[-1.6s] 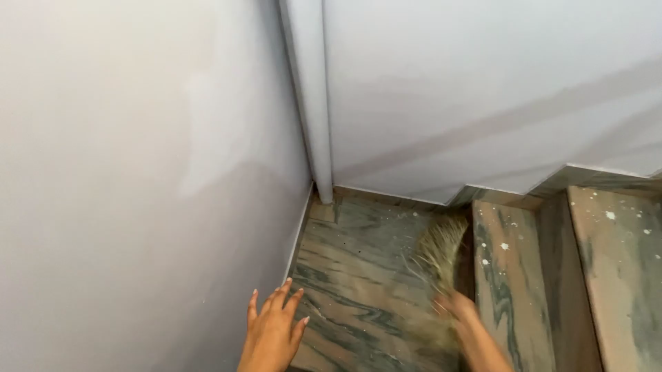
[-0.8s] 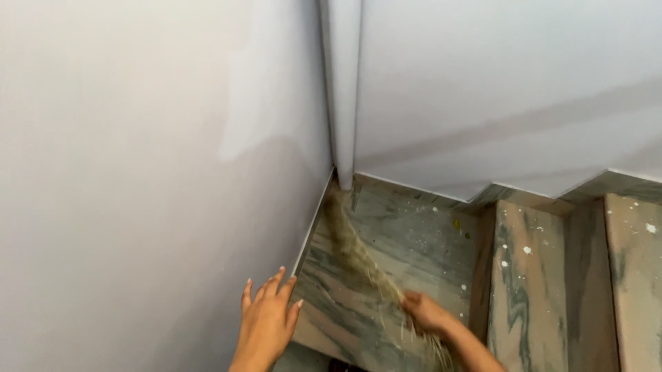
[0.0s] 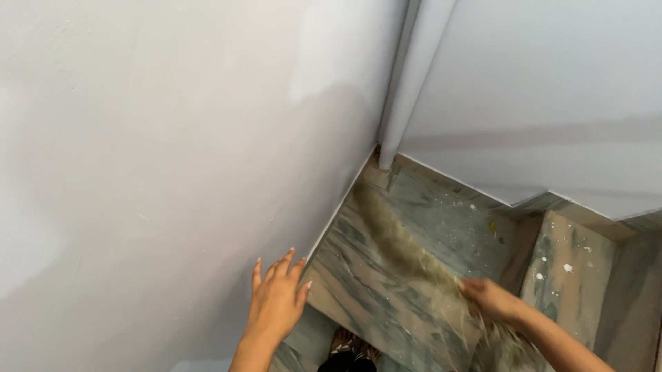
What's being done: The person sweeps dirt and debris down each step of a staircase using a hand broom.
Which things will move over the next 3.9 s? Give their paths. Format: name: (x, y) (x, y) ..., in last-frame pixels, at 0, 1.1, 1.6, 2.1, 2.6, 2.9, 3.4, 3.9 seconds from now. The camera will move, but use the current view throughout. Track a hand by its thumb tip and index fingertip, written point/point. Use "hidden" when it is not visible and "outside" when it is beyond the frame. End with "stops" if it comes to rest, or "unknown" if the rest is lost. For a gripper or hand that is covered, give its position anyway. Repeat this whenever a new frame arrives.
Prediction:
straw hand broom: (422, 265) (379, 302) (449, 265) (438, 323) outside outside outside outside
left hand: (308, 284)/(302, 257) (299, 304)/(295, 275) (294, 313)/(290, 282) (334, 303)/(335, 272) (358, 349)/(368, 318) outside/(373, 353) outside outside
right hand: (459, 284)/(457, 287) (426, 296)/(398, 289) (486, 277)/(510, 280) outside outside outside outside outside

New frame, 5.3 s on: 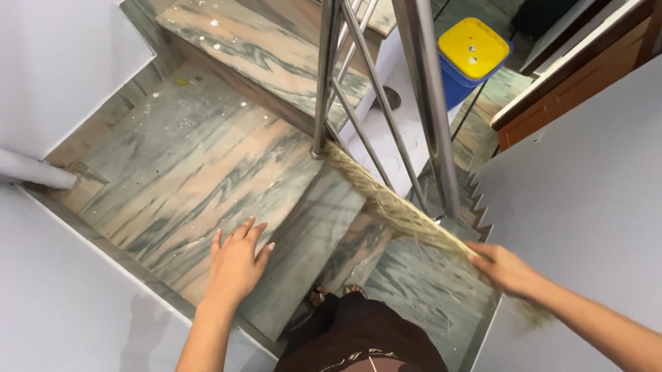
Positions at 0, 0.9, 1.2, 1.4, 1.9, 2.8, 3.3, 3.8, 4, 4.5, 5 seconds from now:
straw hand broom: (419, 224) (438, 212) (425, 206) (454, 214) (355, 211) (278, 231) (272, 234) (342, 192) (316, 167) (220, 194) (238, 187)
left hand: (270, 246)/(262, 223) (280, 244)/(273, 223) (285, 245)/(277, 222) (284, 247)/(278, 222) (275, 249)/(267, 227) (194, 278)/(180, 259) (181, 293)/(166, 272) (181, 292)/(165, 272) (179, 290)/(161, 270) (173, 280)/(153, 266) (168, 267)/(146, 252)
right hand: (464, 254)/(458, 243) (475, 221)/(473, 215) (466, 215)/(465, 218) (495, 216)/(494, 212) (404, 235)/(400, 227) (347, 251)/(345, 238) (330, 253)/(324, 243) (394, 233)/(391, 217) (358, 200)/(360, 197) (282, 193)/(280, 188) (288, 186)/(288, 186)

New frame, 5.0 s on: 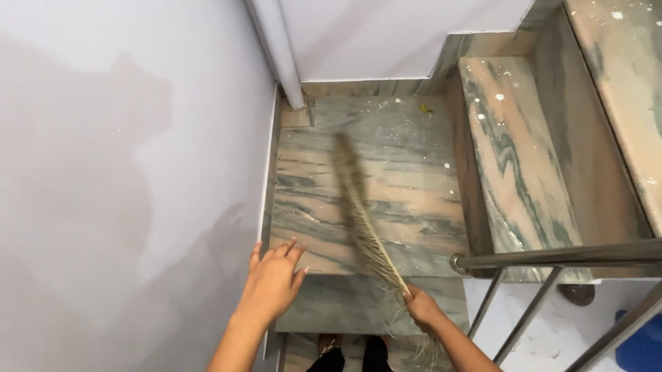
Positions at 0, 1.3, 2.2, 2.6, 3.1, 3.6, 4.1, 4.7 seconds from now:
straw hand broom: (372, 246) (416, 176) (432, 169) (431, 168) (443, 173) (436, 171) stops
left hand: (303, 270)/(304, 243) (315, 265)/(309, 241) (315, 257)/(309, 236) stops
right hand: (404, 292)/(402, 289) (414, 203)/(408, 204) (442, 194)/(436, 204) (438, 204)/(433, 204) (437, 218)/(440, 211) (441, 205)/(444, 200) (446, 201)/(449, 193) (460, 214)/(464, 202)

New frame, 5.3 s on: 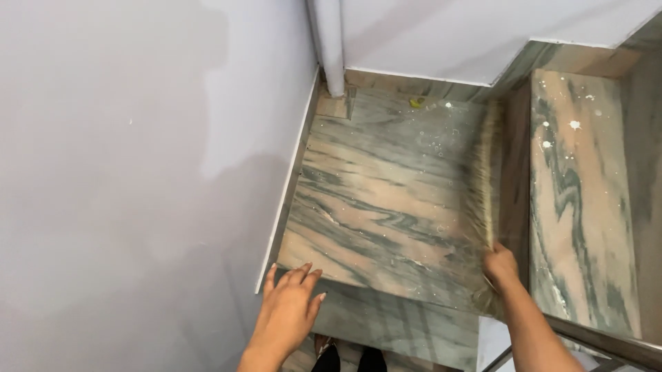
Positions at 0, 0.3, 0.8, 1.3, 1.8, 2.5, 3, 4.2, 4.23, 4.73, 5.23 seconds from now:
straw hand broom: (483, 207) (440, 205) (437, 211) (469, 248) (423, 245) (417, 236) (471, 254) (439, 140) (438, 139) (499, 92) hidden
left hand: (320, 296)/(319, 268) (319, 299)/(319, 271) (321, 298)/(321, 270) (319, 313)/(318, 283) (332, 315)/(329, 283) (326, 310)/(324, 273) (254, 316)/(251, 278) (322, 126)/(313, 101) (325, 124)/(317, 99) (326, 128)/(321, 106) (317, 132)/(307, 113)
right hand: (485, 246)/(486, 242) (461, 253)/(463, 239) (454, 260)/(456, 247) (462, 306)/(466, 310) (462, 325)/(465, 323) (460, 309)/(464, 308) (474, 302)/(460, 311) (465, 170)/(447, 172) (470, 167)/(452, 171) (569, 125)/(570, 117) unknown

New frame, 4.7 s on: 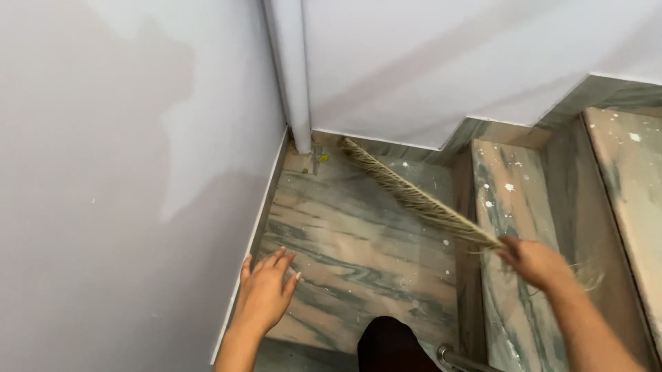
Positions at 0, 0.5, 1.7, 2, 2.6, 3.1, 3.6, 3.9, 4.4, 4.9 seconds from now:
straw hand broom: (445, 215) hidden (491, 209) (424, 222) (416, 207) (403, 212) (420, 214) (394, 215) (382, 219) (381, 226)
left hand: (295, 276)/(292, 251) (288, 274)/(281, 251) (331, 232)/(326, 214) (331, 224)/(325, 206) (318, 224)/(311, 206) (305, 233)/(297, 214) (314, 233)/(304, 215) stops

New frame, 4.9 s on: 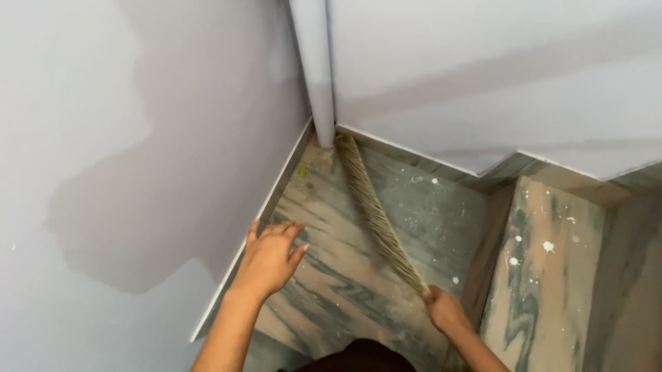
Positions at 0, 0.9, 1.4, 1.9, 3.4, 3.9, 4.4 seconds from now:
straw hand broom: (389, 243) (411, 253) (418, 246) (405, 242) (303, 189) (295, 234) (294, 245)
left hand: (303, 248)/(301, 224) (302, 237)/(298, 213) (297, 238)/(294, 215) (291, 240)/(288, 217) (205, 253)/(214, 228) (202, 256)/(211, 232) (204, 259)/(211, 237)
right hand: (429, 294)/(434, 291) (472, 302)/(472, 296) (481, 305)/(483, 297) (464, 295)/(467, 285) (305, 217)/(304, 224) (296, 273)/(306, 255) (298, 270)/(306, 251)

